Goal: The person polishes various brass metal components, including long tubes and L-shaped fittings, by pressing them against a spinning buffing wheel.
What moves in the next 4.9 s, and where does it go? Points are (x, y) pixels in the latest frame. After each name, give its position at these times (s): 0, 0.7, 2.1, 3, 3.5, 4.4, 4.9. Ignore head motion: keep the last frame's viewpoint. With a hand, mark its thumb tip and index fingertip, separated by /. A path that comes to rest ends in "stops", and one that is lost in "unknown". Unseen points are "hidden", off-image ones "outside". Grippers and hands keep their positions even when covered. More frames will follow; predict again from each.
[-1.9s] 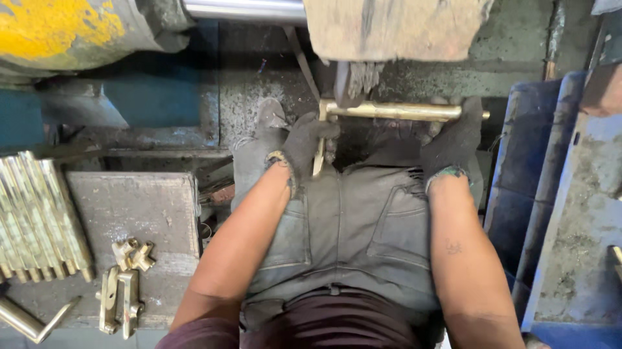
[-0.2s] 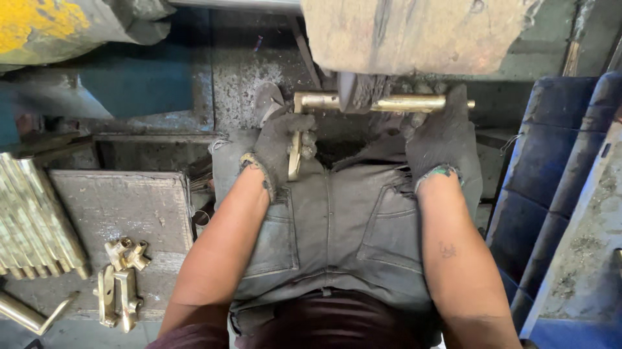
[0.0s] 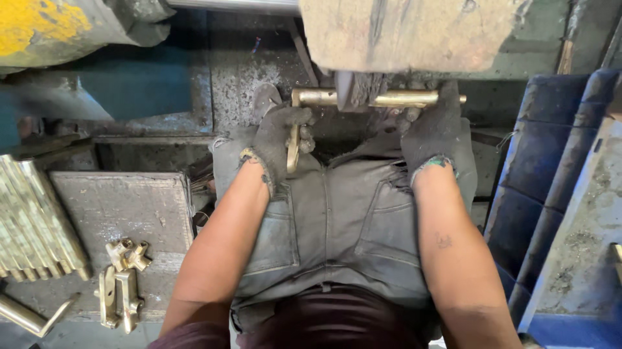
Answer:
long brass tube with angled end: (381, 98) (375, 155) (376, 141) (372, 145) (375, 132) (375, 142) (386, 120)
left hand: (306, 113)/(305, 107) (311, 122)/(309, 92) (340, 104)/(343, 89) (347, 96)/(342, 90) (346, 96)/(343, 98) (356, 105)/(353, 99) (352, 101)/(348, 100)
right hand: (454, 85)/(431, 81) (471, 199)/(428, 184) (387, 162)/(359, 164) (371, 190)/(378, 208) (381, 158)/(369, 169) (374, 175)/(365, 182) (398, 147)/(388, 165)

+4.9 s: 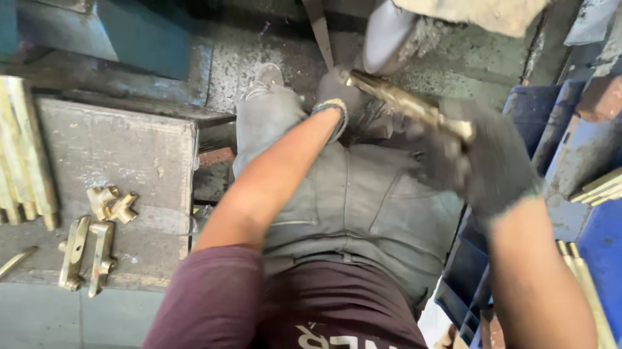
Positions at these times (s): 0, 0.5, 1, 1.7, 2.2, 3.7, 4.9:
long brass tube with angled end: (408, 103) (418, 202) (419, 198) (463, 215) (443, 107) (453, 125) (231, 61)
dark cloth scrap: hidden (448, 78) (465, 78) (421, 109) hidden hidden hidden
left hand: (363, 76)/(357, 74) (498, 164)/(510, 132) (521, 168)/(542, 138) (477, 187)/(492, 157) (381, 107)/(390, 78) (392, 123)/(410, 90) (142, 116)/(144, 96)
right hand: (439, 131)/(422, 147) (405, 335)/(403, 281) (394, 328)/(395, 273) (552, 316)/(531, 289) (559, 137)/(542, 150) (539, 180)/(533, 184) (279, 229)/(279, 184)

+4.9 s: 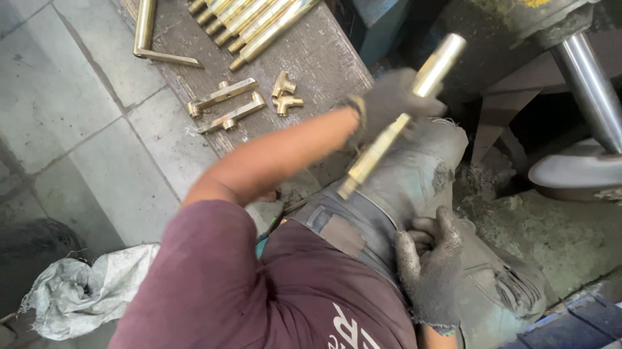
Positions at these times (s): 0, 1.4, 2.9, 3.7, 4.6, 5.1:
long brass tube with angled end: (403, 116) hidden (285, 60) stops
flat brass lever fitting: (224, 95) hidden (219, 104) (455, 247) (474, 269) (511, 281)
right hand: (401, 236)/(441, 210) (409, 236)/(434, 219) (418, 231)/(426, 217) (456, 271)/(464, 242) (452, 298)/(476, 289) (469, 300)/(462, 273)

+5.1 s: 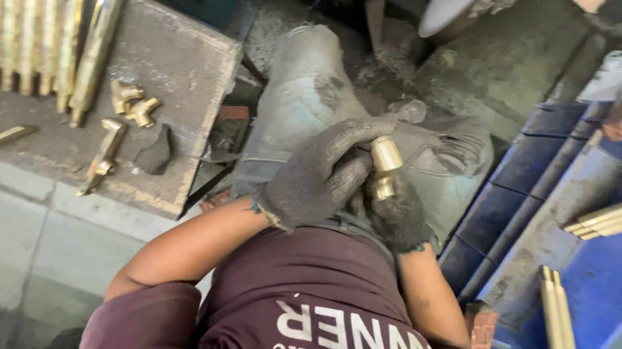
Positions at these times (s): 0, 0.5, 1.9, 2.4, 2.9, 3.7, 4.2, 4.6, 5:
flat brass lever fitting: (103, 155) (103, 155) (103, 155) (103, 155) (103, 155) (76, 162) (128, 149) (155, 125) (146, 133)
left hand: (362, 164)/(386, 126) (355, 135)/(360, 85) unknown
right hand: (379, 198)/(369, 176) (417, 197)/(372, 188) (368, 152)/(364, 147) (367, 145)/(361, 140) (346, 144)/(343, 141) (352, 151)/(345, 144) (349, 150)/(343, 144) stops

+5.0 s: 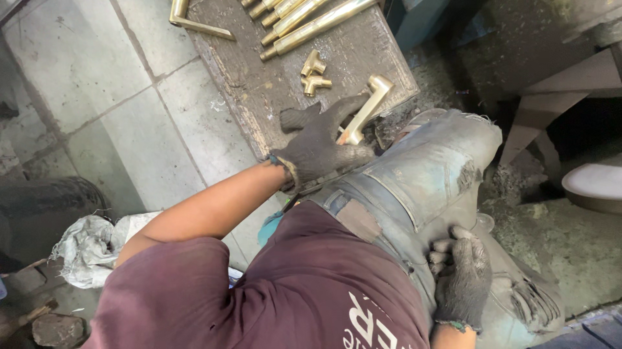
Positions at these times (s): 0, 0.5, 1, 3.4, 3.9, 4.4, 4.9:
flat brass lever fitting: (364, 111) (361, 118) (386, 125) hidden outside stops
small brass T fitting: (313, 64) (313, 64) (313, 64) (313, 64) (323, 58) (506, 257) (484, 290)
left hand: (370, 154)/(366, 94) (359, 131)/(365, 90) (362, 147)/(363, 82) (288, 25)/(281, 9) (326, 66)/(324, 28) (491, 265)/(532, 244) (488, 305)/(525, 284)
right hand: (461, 239)/(453, 230) (462, 237)/(455, 228) (460, 237)/(453, 228) (446, 223)/(440, 219) (450, 234)/(444, 226) (480, 287)/(506, 275) (483, 303)/(491, 287)

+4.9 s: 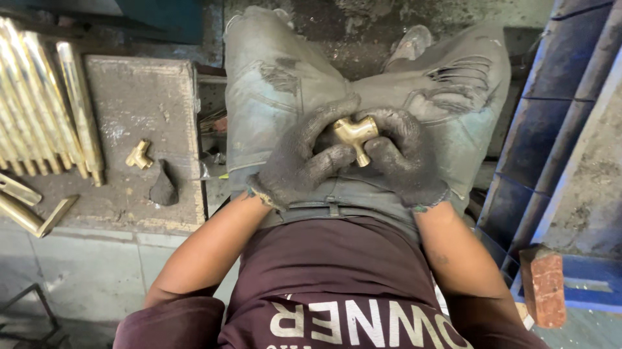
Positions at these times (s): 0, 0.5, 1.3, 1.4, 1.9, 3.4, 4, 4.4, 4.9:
small brass T fitting: (356, 136) (364, 143) (385, 146) (394, 131) (387, 114) (393, 69) (390, 41) (387, 43) (383, 51)
left hand: (348, 154)/(350, 103) (358, 162)/(355, 125) (385, 181)/(368, 115) (378, 180)/(364, 114) (350, 157)/(332, 99) (372, 64)/(380, 69) (374, 32)/(377, 50) (370, 35)/(372, 48) (367, 42)/(370, 44)
right hand: (372, 143)/(366, 122) (379, 137)/(372, 127) (354, 170)/(362, 131) (353, 162)/(361, 130) (357, 139)/(367, 111) (395, 80)/(394, 59) (396, 48)/(390, 44) (397, 42)/(393, 36) (400, 45)/(394, 43)

